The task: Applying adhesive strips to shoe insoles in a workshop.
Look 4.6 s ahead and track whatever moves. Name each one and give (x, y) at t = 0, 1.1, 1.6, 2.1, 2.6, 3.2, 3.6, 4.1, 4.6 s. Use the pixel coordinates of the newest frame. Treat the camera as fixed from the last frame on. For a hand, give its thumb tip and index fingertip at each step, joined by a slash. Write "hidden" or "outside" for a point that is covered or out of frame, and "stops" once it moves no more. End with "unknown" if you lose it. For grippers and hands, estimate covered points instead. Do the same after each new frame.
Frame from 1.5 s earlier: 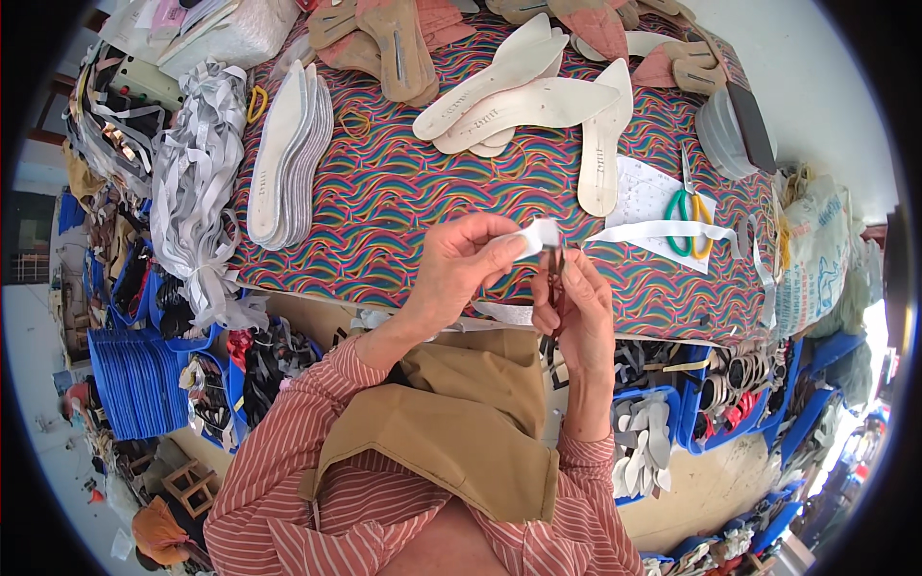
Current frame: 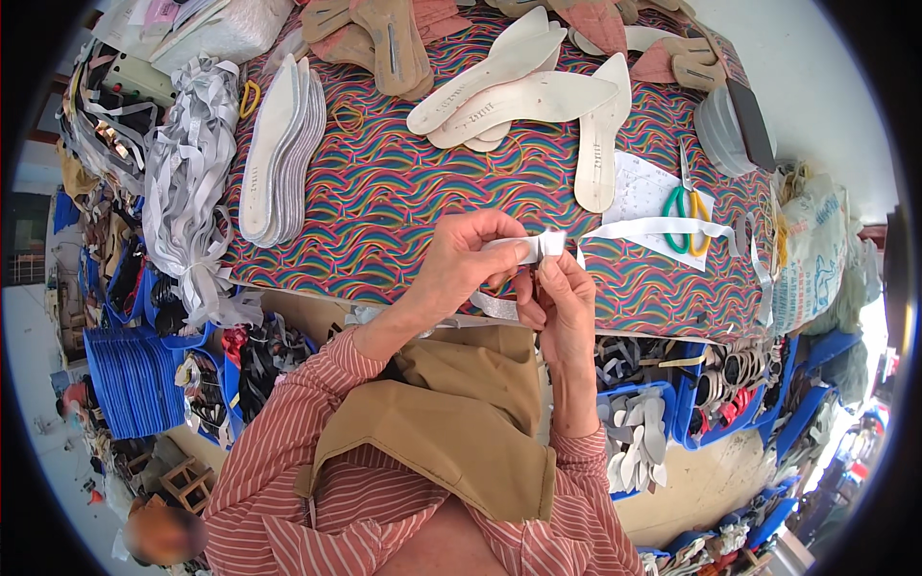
white pointed insole: (483, 78) (483, 78) (483, 78) (504, 65) (409, 126) (417, 264) (416, 274) (425, 264) (388, 236)
silver adhesive strip: (539, 248) (525, 248) (537, 212) (524, 182) (526, 208) (504, 247) (498, 255) (501, 260) (478, 218)
dark thread snips: (542, 276) (546, 268) (603, 185) (564, 120) (608, 135) (552, 200) (541, 221) (563, 194) (515, 235)
left hand: (519, 249)/(523, 247) (521, 252)/(527, 249) (535, 143)/(541, 127) (511, 84)/(498, 45) (461, 143)/(450, 103) (440, 263)/(450, 247) (440, 270)/(451, 251) (448, 265)/(455, 245) (412, 235)/(420, 220)
right hand: (552, 262)/(539, 266) (551, 259)/(544, 263) (569, 180)/(574, 184) (552, 119)/(551, 123) (592, 122)/(591, 129) (510, 202)/(505, 199) (500, 206)/(492, 201) (499, 200)/(489, 182) (472, 249)/(462, 217)

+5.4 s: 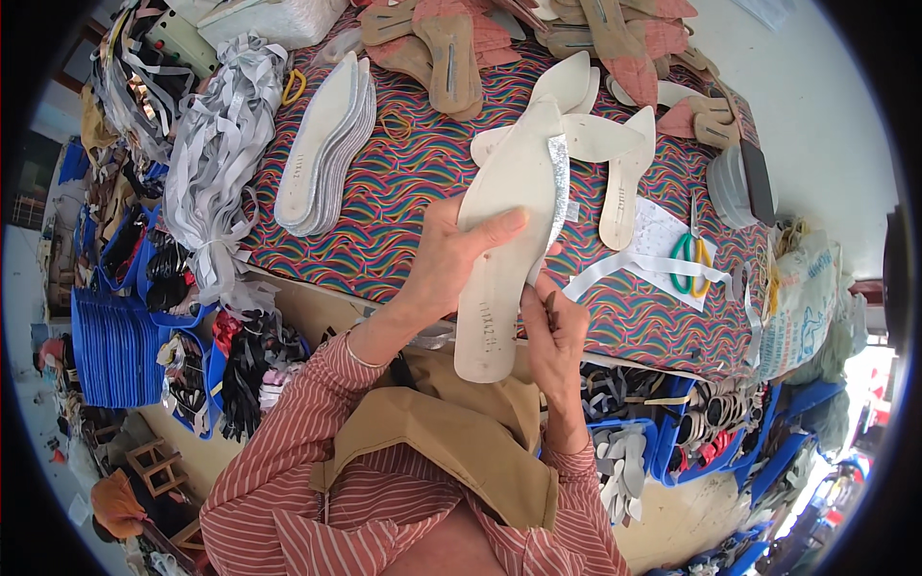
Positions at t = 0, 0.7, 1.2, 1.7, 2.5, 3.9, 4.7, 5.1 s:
white pointed insole: (509, 238) (553, 184) (577, 230) (562, 240) (493, 188) (459, 237) (543, 284) (550, 285)
silver adhesive strip: (565, 291) (602, 270) (576, 330) (562, 325) (580, 301) (597, 316) (665, 318) (665, 329)
dark thread snips: (553, 308) (595, 293) (626, 281) (602, 277) (556, 352) hidden (613, 295) (598, 322)
left hand: (519, 226)/(533, 211) (552, 228)/(567, 213) (564, 293)/(577, 285) (546, 294)/(559, 273) (495, 184)/(523, 177) (471, 250)/(473, 244) (560, 230)/(575, 215) (539, 216)/(571, 201)
right hand: (527, 295)/(516, 271) (556, 273)/(555, 255) (590, 269)/(587, 263) (576, 272)/(578, 257) (540, 332)/(536, 305) (583, 309)/(579, 294) (563, 286)/(571, 281) (553, 311)/(558, 310)

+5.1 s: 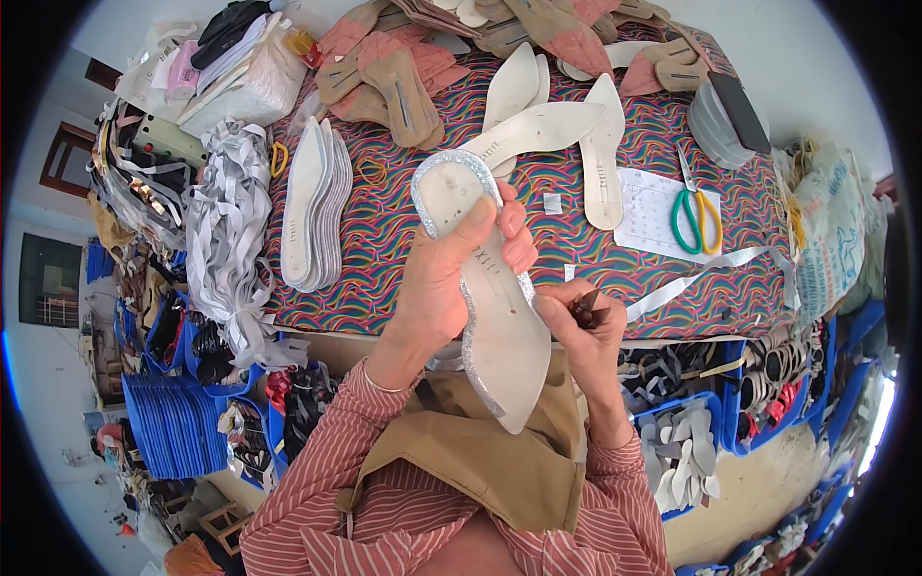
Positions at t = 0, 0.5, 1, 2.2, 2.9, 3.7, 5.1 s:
white pointed insole: (488, 285) (480, 253) (459, 232) (450, 205) (435, 225) (429, 227) (441, 223)
silver adhesive strip: (655, 298) (663, 290) (668, 308) (675, 202) (660, 267) stops
dark thread snips: (586, 308) (601, 279) (625, 312) hidden (533, 303) (552, 275) (552, 307)
left hand: (477, 222)/(508, 197) (526, 251)/(543, 221) (473, 202)/(479, 175) (477, 208)/(496, 184) (457, 227)/(476, 197) (462, 246)/(480, 204) (475, 217)/(489, 203)
right hand: (537, 308)/(541, 306) (558, 276)/(561, 275) (578, 309)/(582, 309) (714, 198)/(728, 169) (538, 282)/(519, 276) (550, 277)/(542, 272) (522, 300)/(518, 299)

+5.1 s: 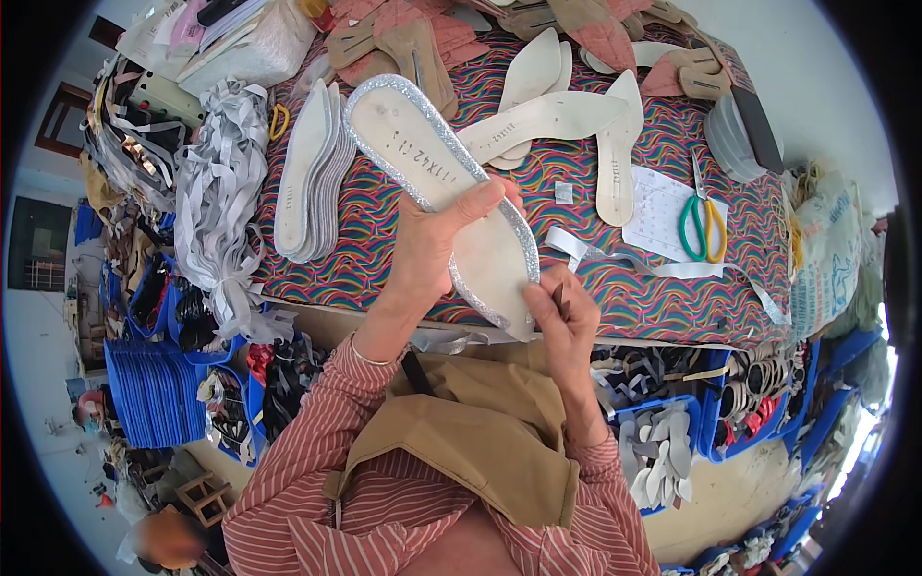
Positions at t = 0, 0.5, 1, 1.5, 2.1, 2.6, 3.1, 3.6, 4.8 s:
white pointed insole: (454, 202) (474, 217) (499, 271) (504, 270) (501, 274) (513, 255) (501, 280) (419, 271) hidden
silver adhesive strip: (663, 269) (663, 269) (663, 269) (663, 269) (663, 269) (663, 269) (663, 269) (663, 269) (632, 265)
dark thread snips: (559, 300) (568, 263) (578, 220) (618, 212) (610, 197) hidden hidden hidden (639, 284)
left hand: (492, 199)/(507, 186) (508, 196)/(526, 191) (558, 257)/(558, 259) (550, 247)/(552, 262) (500, 206)/(554, 250) (528, 235)/(540, 279) (510, 215)/(553, 263) (435, 214)/(446, 192) (546, 202)/(549, 195)
right hand: (529, 289)/(525, 288) (537, 300)/(529, 291) (551, 205)/(547, 213) (568, 213)/(555, 216) (570, 192)/(558, 190) (555, 214)/(557, 200) (572, 201)/(570, 207) (540, 194)/(530, 222) (633, 287)/(636, 272)

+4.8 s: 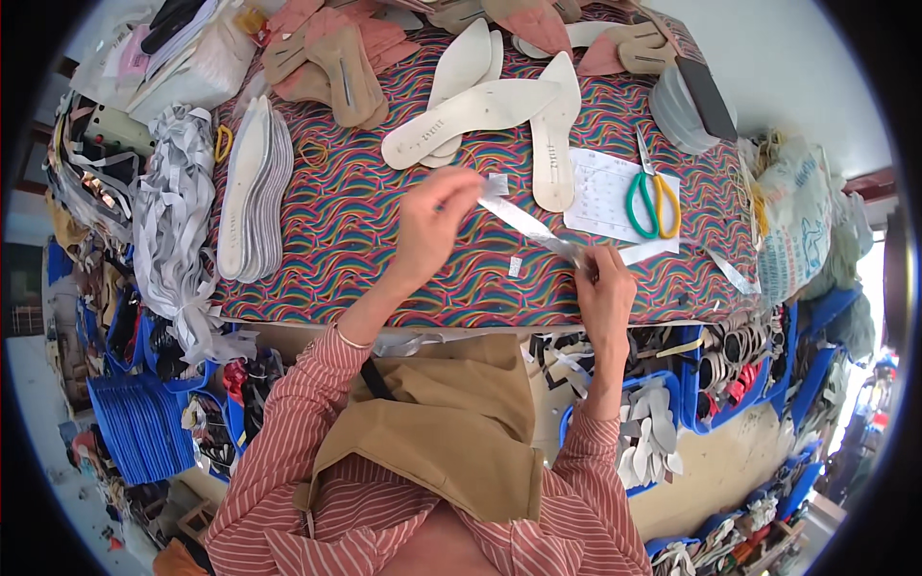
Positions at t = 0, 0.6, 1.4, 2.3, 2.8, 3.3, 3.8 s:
silver adhesive strip: (569, 251) (505, 241) (493, 226) (494, 250) (505, 263) (469, 268) (488, 259)
dark thread snips: (586, 268) (549, 259) hidden (531, 286) (534, 286) (537, 289) (588, 225)
left hand: (476, 195)/(478, 188) (438, 134)/(456, 118) (409, 123)/(420, 109) (481, 246)/(486, 253) (482, 253)/(491, 257) (486, 222)/(504, 226) (481, 114)/(476, 86)
right hand: (581, 271)/(582, 256) (518, 256)/(514, 241) (506, 252)/(501, 231) (508, 273)/(509, 252) (507, 271)/(502, 266) (494, 286)/(487, 282) (557, 212)/(552, 202)

